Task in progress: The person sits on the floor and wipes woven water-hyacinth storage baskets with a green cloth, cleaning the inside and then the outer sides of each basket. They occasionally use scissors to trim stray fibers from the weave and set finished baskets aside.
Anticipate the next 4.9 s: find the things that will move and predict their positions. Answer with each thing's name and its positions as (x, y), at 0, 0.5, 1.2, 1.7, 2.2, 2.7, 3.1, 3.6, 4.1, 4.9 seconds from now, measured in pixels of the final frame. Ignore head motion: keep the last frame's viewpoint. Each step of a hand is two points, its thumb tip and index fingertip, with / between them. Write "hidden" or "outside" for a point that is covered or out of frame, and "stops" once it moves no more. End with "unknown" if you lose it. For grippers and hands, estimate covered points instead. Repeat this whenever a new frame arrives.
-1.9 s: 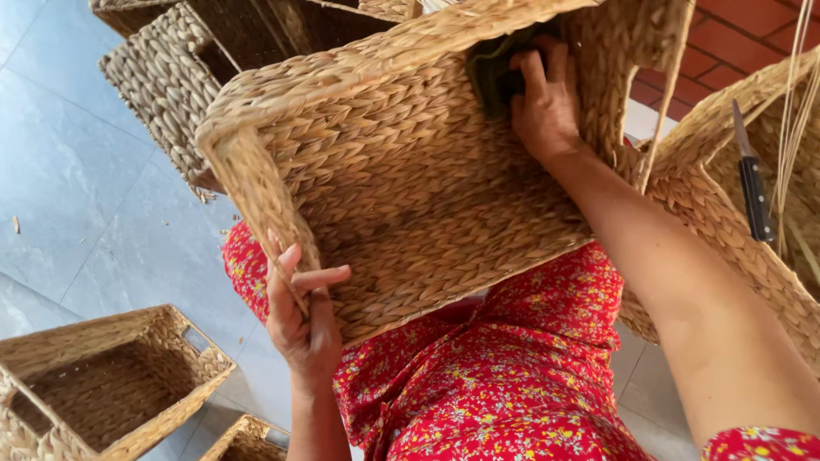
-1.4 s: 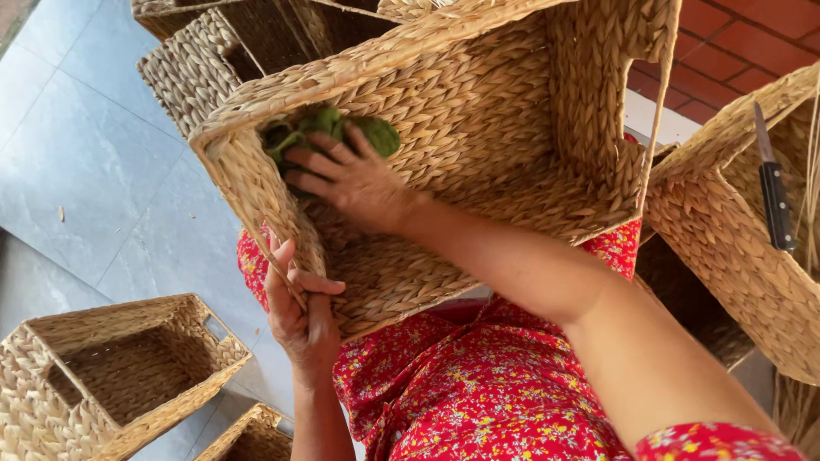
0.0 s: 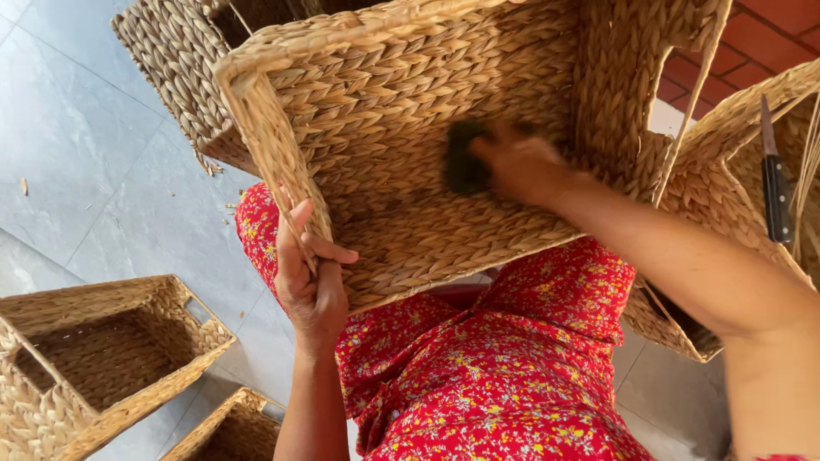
woven water-hyacinth basket: (455, 141) (430, 138) (416, 110) (253, 122) (323, 86) (42, 77) (127, 47) outside outside (92, 165)
green cloth: (474, 156) (430, 184) (643, 161) (696, 145) (606, 107) (755, 87) (485, 52) (525, 121) (516, 123) (493, 94)
left hand: (327, 260)/(303, 207) (318, 263)/(281, 220) (333, 211)/(332, 202) outside/(64, 451) outside outside outside/(18, 416) outside outside (142, 97)/(118, 81)
right hand: (496, 186)/(476, 158) (475, 181)/(443, 172) (674, 148)/(675, 122) (746, 149)/(764, 104) (618, 97)/(617, 69) outside/(808, 28) (513, 8)/outside (551, 81)/(533, 62) (544, 87)/(528, 68) (529, 55)/(507, 47)

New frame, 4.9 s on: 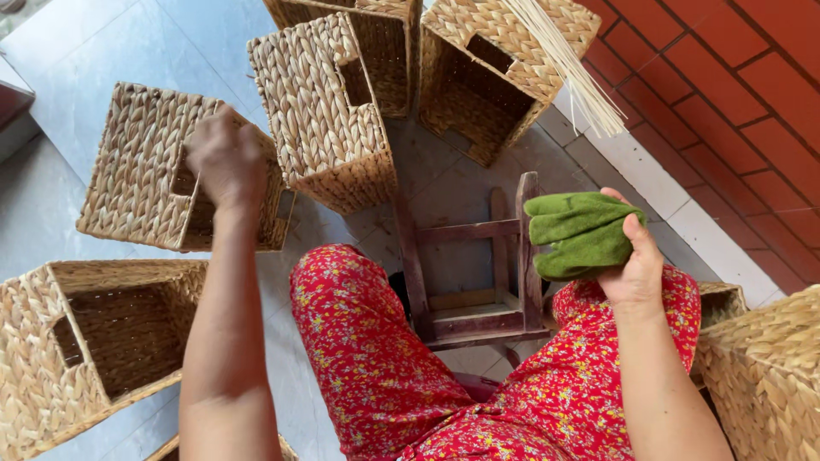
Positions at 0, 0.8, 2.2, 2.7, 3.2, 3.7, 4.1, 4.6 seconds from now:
woven water-hyacinth basket: (324, 115) (302, 119) (518, 308) (512, 300) (532, 329) (515, 360) (524, 360) (503, 391)
green cloth: (580, 234) (575, 229) (730, 324) (770, 358) (425, 304) (639, 279) (384, 306) (603, 293)
left hand: (250, 130)/(235, 113) (332, 101)/(333, 86) (269, 196)/(255, 183) (304, 247)/(332, 215) (320, 257)/(336, 231) (328, 245)/(342, 230) (309, 215)/(328, 208) (320, 218)/(345, 211)
right hand: (632, 219)/(607, 194) (620, 216)/(598, 187) (769, 330)/(735, 265) outside/(800, 322) (387, 378)/(369, 342) (572, 318)/(592, 289) (365, 382)/(346, 346) (617, 305)/(632, 286)

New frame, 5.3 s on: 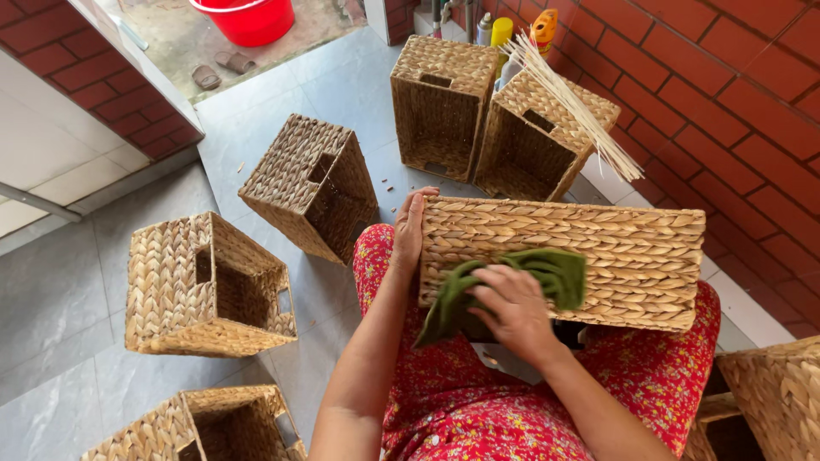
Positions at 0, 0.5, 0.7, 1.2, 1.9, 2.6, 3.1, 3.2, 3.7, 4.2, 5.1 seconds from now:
green cloth: (502, 288) (593, 293) (572, 315) (556, 330) (530, 338) (577, 328) (566, 243) (535, 215) (505, 252) (495, 251) (549, 268)
left hand: (416, 196)/(433, 195) (494, 229)/(495, 212) (566, 321)/(567, 265) (555, 334)/(561, 296) (557, 332)/(567, 328) (527, 351)/(523, 332) (500, 197)/(492, 184) (490, 171)/(487, 165) (426, 249)/(424, 228) (451, 250)/(425, 216) (426, 201)/(428, 184)
right hand: (475, 311)/(479, 289) (614, 292)/(612, 275) (588, 308)/(585, 287) (577, 349)/(576, 313) (598, 328)/(586, 299) (689, 355)/(681, 334) (710, 198)/(702, 170) (669, 180)/(661, 161) (567, 309)/(561, 293) (559, 273)/(577, 239) (496, 282)/(534, 239)

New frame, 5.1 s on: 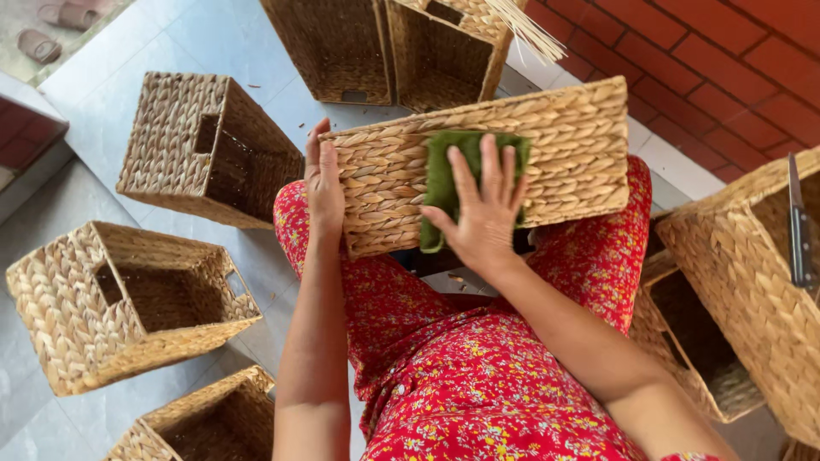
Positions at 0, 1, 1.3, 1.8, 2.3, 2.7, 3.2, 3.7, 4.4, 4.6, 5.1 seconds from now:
green cloth: (474, 182) (536, 134) (488, 133) (472, 206) (453, 207) (473, 203) (441, 163) (568, 118) (396, 164) (517, 135) (455, 161)
left hand: (326, 139)/(324, 118) (323, 150)/(325, 131) (322, 148)/(326, 130) (322, 154)/(325, 134) (320, 153)/(324, 132) (323, 155)/(326, 134) (322, 154)/(325, 131) (330, 152)/(330, 130) (334, 140)/(336, 118) stops
right hand: (423, 211)/(452, 154) (506, 171)/(540, 126) (488, 162)/(479, 131) (496, 235)/(466, 227) (445, 253)/(434, 240) (499, 243)/(468, 222) (438, 196)/(432, 185) (599, 138)/(563, 110) (424, 189)/(383, 168) (549, 149)/(524, 127) (466, 204)/(442, 174)

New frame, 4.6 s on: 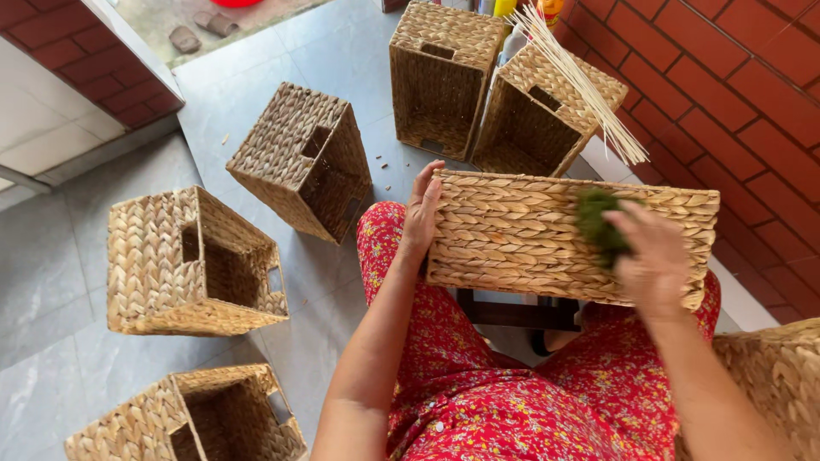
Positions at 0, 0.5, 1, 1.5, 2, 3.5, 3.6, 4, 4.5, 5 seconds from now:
woven water-hyacinth basket: (570, 238) (569, 238) (571, 239) (568, 240) (568, 242) (555, 241) stops
green cloth: (602, 224) (538, 231) (567, 270) (540, 258) (537, 261) (611, 208) (525, 201) (540, 204) (590, 225) (519, 275)
right hand: (630, 245)/(613, 219) (537, 273)/(525, 239) (593, 302)/(565, 286) (513, 304)/(520, 269) (548, 306)/(535, 281) (596, 231)/(598, 224) (521, 227)/(510, 218) (557, 227)/(541, 216) (603, 243)/(604, 218) (515, 304)/(500, 291)

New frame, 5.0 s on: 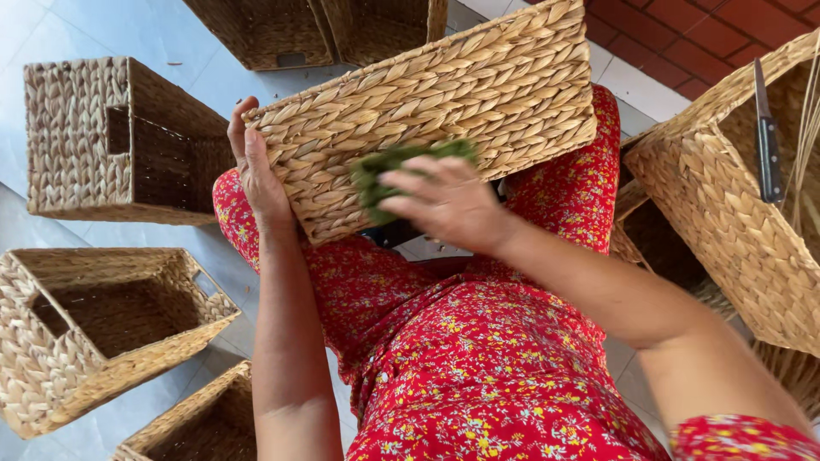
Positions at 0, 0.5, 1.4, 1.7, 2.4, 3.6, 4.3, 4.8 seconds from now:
green cloth: (404, 177) (499, 107) (594, 36) (431, 81) (573, 12) (539, 106) (486, 64) (339, 135)
right hand: (413, 208)/(390, 204) (496, 139)/(494, 123) (596, 61)/(587, 35) (426, 99)/(402, 94) (585, 40)/(562, 21) (522, 132)/(519, 114) (520, 84)/(484, 76) (333, 184)/(299, 166)

